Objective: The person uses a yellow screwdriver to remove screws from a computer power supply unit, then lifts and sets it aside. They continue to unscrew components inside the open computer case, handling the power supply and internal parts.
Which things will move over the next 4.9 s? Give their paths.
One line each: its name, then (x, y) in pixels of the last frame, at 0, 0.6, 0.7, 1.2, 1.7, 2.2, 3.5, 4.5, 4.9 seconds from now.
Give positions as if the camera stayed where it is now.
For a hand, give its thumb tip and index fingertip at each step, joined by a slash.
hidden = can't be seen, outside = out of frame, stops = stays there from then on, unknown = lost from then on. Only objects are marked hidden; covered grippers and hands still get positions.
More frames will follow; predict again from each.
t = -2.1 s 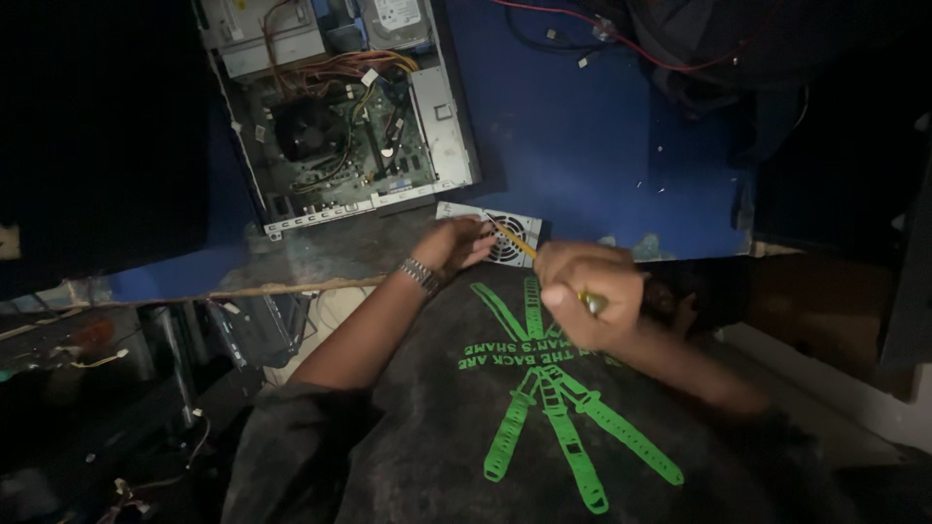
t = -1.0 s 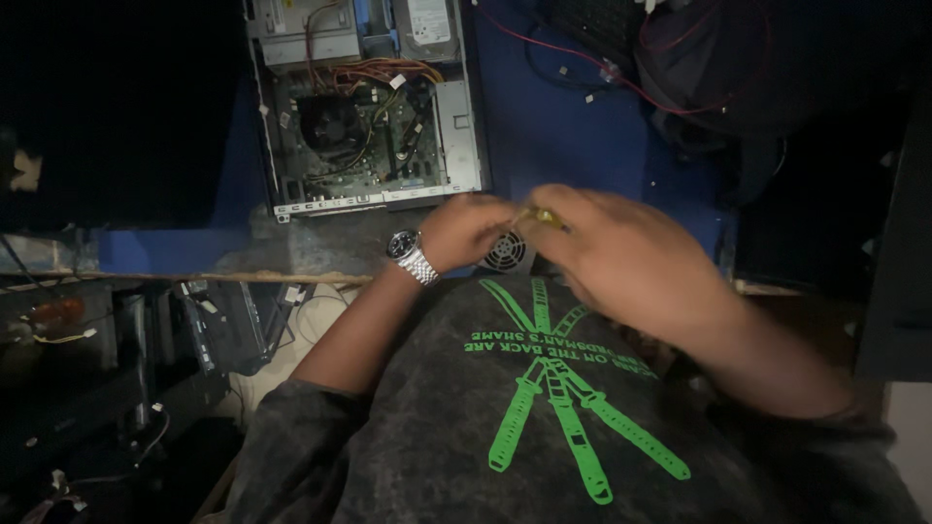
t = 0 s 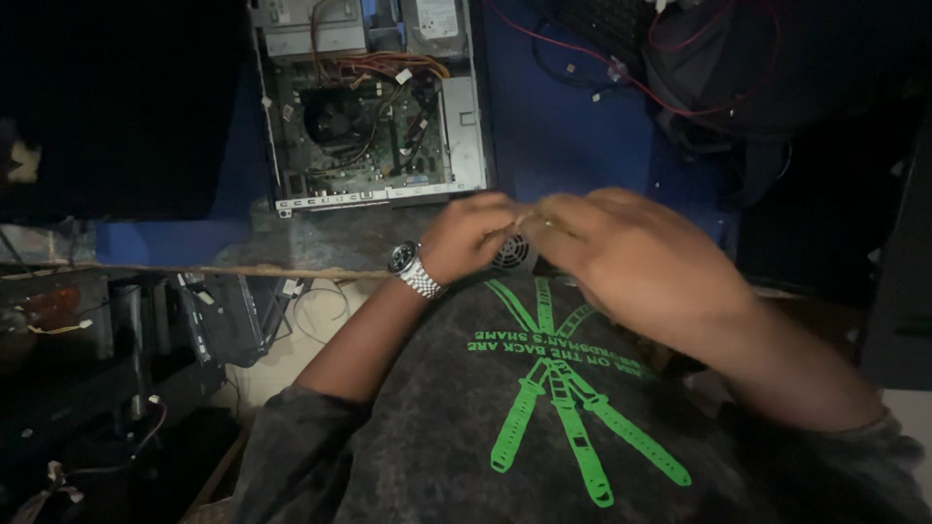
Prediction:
yellow screwdriver: (539, 221) (552, 221) (556, 225) (529, 220) (541, 237) hidden (615, 191) (597, 197) (571, 208)
left hand: (517, 230)/(529, 216) (520, 234)/(533, 213) (527, 245)/(534, 219) (527, 234)/(532, 208) (507, 233)/(510, 226) (506, 235)/(512, 226) (506, 230)/(515, 213) (517, 276)/(529, 253) (509, 273)/(518, 256)
right hand: (513, 266)/(565, 241) (540, 232)/(589, 226) (539, 235)/(598, 235) (556, 244)/(555, 210) (514, 277)/(554, 277) (512, 223)/(521, 256) (604, 221)/(616, 221) (535, 250)/(537, 253) (523, 269)/(526, 273)

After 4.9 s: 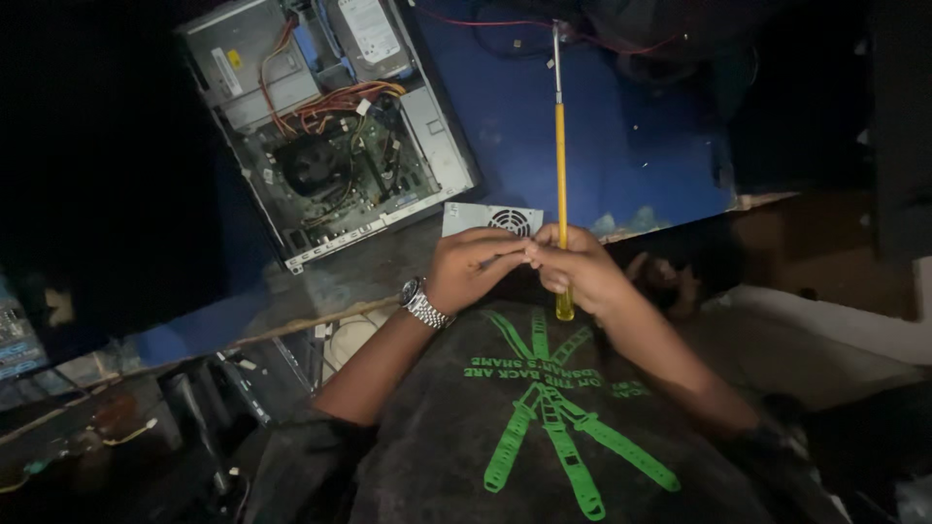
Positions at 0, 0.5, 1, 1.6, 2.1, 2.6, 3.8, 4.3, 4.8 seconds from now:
yellow screwdriver: (561, 175) (540, 205) (545, 253) (549, 267) (579, 277) (599, 310) (597, 299) (601, 270) (604, 213)
left hand: (522, 256)/(525, 237) (487, 216)/(488, 211) (458, 175)/(466, 174) (473, 183)/(484, 185) (486, 174)/(494, 176) (534, 223)/(541, 224) (541, 234)/(545, 230) (524, 233)/(529, 228) (566, 231)/(562, 205)
right hand: (533, 246)/(537, 250) (543, 274)/(540, 262) (577, 310)/(567, 287) (581, 325)/(568, 308) (625, 358)/(626, 329) (644, 376)/(653, 361) (634, 355)/(638, 331) (626, 301)/(647, 275) (567, 198)/(610, 182)

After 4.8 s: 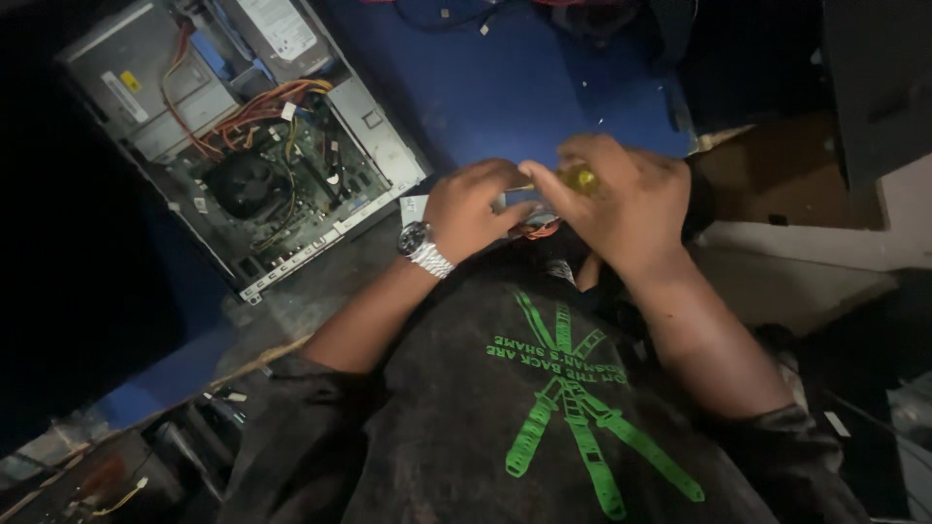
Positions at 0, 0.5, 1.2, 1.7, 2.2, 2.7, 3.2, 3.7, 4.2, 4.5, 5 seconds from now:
yellow screwdriver: (568, 180) (561, 188) (552, 172) (552, 172) (562, 182) (558, 184) (537, 183) (534, 190) (559, 175) (547, 192) (571, 201)
left hand: (533, 204)/(524, 178) (522, 207)/(529, 186) (531, 186)/(530, 176) (546, 183)/(544, 156) (546, 206)/(556, 175) (551, 201)/(569, 165) (551, 193)/(558, 163) (546, 196)/(550, 167) (550, 185)/(560, 165) (538, 200)/(564, 172) (558, 203)/(569, 179)
right hand: (527, 171)/(569, 147) (550, 193)/(578, 176) (519, 169)/(570, 159) (549, 168)/(596, 174) (544, 183)/(600, 191) (572, 210)/(583, 170) (555, 223)/(579, 177) (545, 210)/(553, 170) (544, 160)/(600, 174) (577, 218)/(578, 178) (540, 201)/(592, 193)

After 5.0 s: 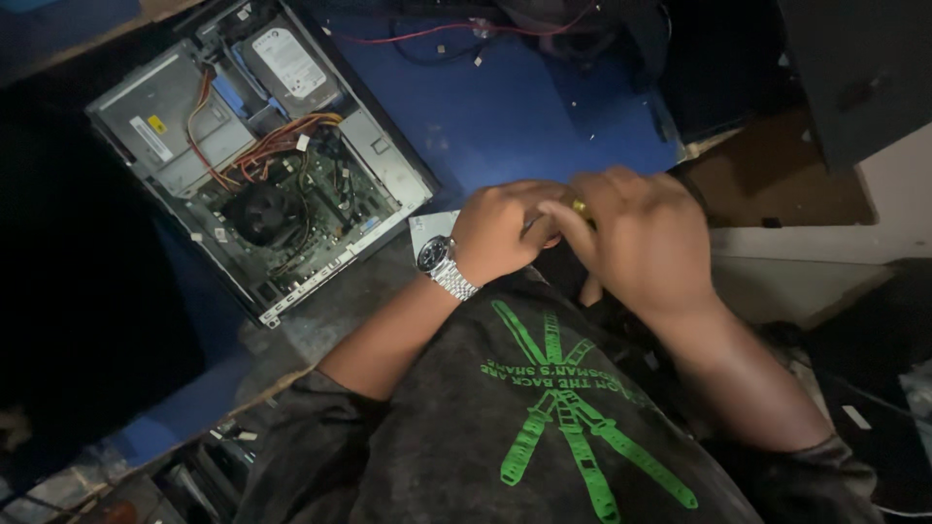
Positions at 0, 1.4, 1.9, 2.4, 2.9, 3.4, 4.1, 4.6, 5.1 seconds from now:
yellow screwdriver: (574, 207) (520, 192) (334, 291) (304, 311) (303, 292) (301, 346) (298, 321) (338, 330) (426, 250)
grey power supply unit with fan grille and cables: (459, 233) (459, 233) (446, 246) (526, 195) (638, 3) outside stops
open desktop computer case: (264, 160) (264, 160) (264, 160) (264, 160) (264, 160) (264, 160) (262, 174) (292, 169) (350, 151)
left hand: (560, 213)/(569, 190) (535, 201)/(528, 184) (360, 281)/(354, 267) (312, 303)/(311, 294) (319, 287)/(317, 276) (324, 335)/(293, 325) (315, 305)/(289, 294) (360, 293)/(347, 283) (435, 250)/(433, 229)
right hand: (545, 208)/(593, 197) (537, 190)/(533, 166) (463, 271)/(449, 202) (538, 244)/(556, 177) (611, 74)/(683, 15) outside (577, 55)/outside (482, 247)/(479, 231) (439, 269)/(449, 271)

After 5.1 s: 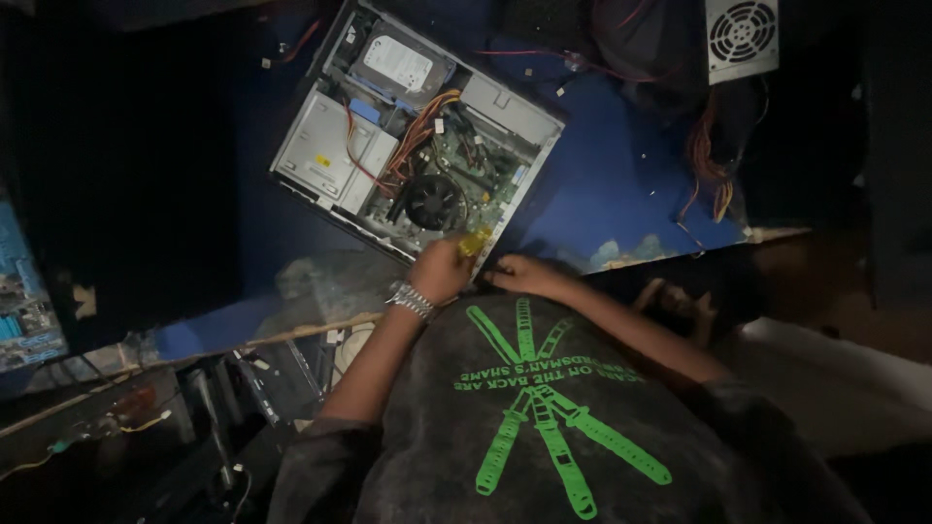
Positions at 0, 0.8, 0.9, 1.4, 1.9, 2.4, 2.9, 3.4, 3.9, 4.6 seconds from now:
yellow screwdriver: (463, 250) (373, 247) (382, 254) (457, 277) (514, 228) (535, 215) (540, 210) (531, 216) (539, 229) (551, 231)
open desktop computer case: (419, 143) (431, 139) (438, 141) (457, 173) (442, 187) stops
left hand: (471, 254)/(476, 233) (400, 240)/(404, 219) (410, 238)/(417, 221) (483, 285)/(490, 268) (506, 246)/(521, 208) (531, 228)/(542, 190) (540, 225)/(547, 194) (543, 228)/(545, 198) (525, 237)/(524, 210) (533, 232)/(529, 223)
right hand: (468, 273)/(478, 276) (477, 239)/(490, 247) (493, 242)/(507, 247) (581, 217)/(594, 210) (505, 259)/(504, 202) (518, 232)/(518, 198) (520, 227)/(521, 191) (530, 219)/(515, 207) (544, 216)/(549, 248) (532, 218)/(546, 221)

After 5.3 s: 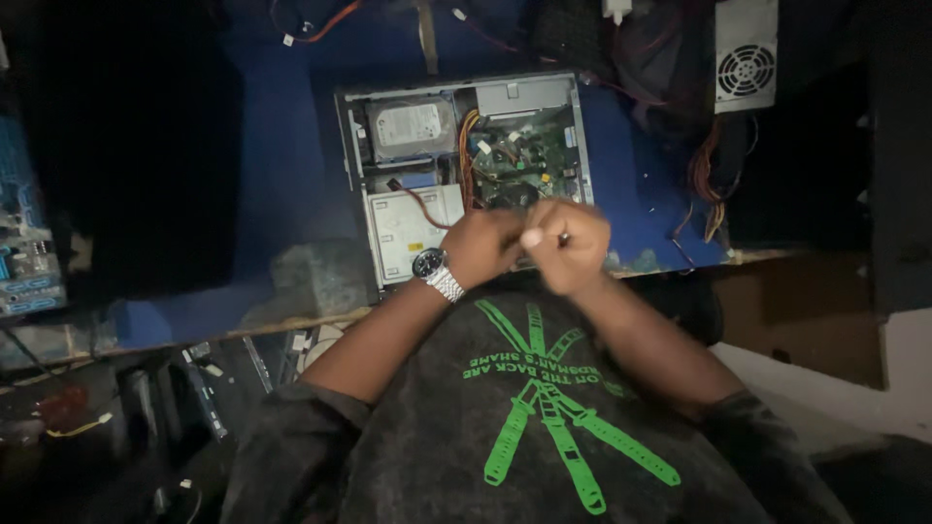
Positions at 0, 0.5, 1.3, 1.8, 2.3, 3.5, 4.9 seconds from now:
yellow screwdriver: (553, 237) (546, 226) (527, 215) (522, 211) (519, 207) (504, 244) hidden
left hand: (523, 244)/(528, 229) (525, 247)/(529, 226) (519, 233)/(531, 226) (518, 229)/(530, 218) (511, 228)/(528, 212) (504, 245)/(501, 236) (479, 278)/(474, 258)
right hand: (527, 227)/(547, 243) (519, 231)/(549, 219) outside outside (576, 278)/(598, 315) (515, 225)/(514, 242) (496, 255)/(519, 269)

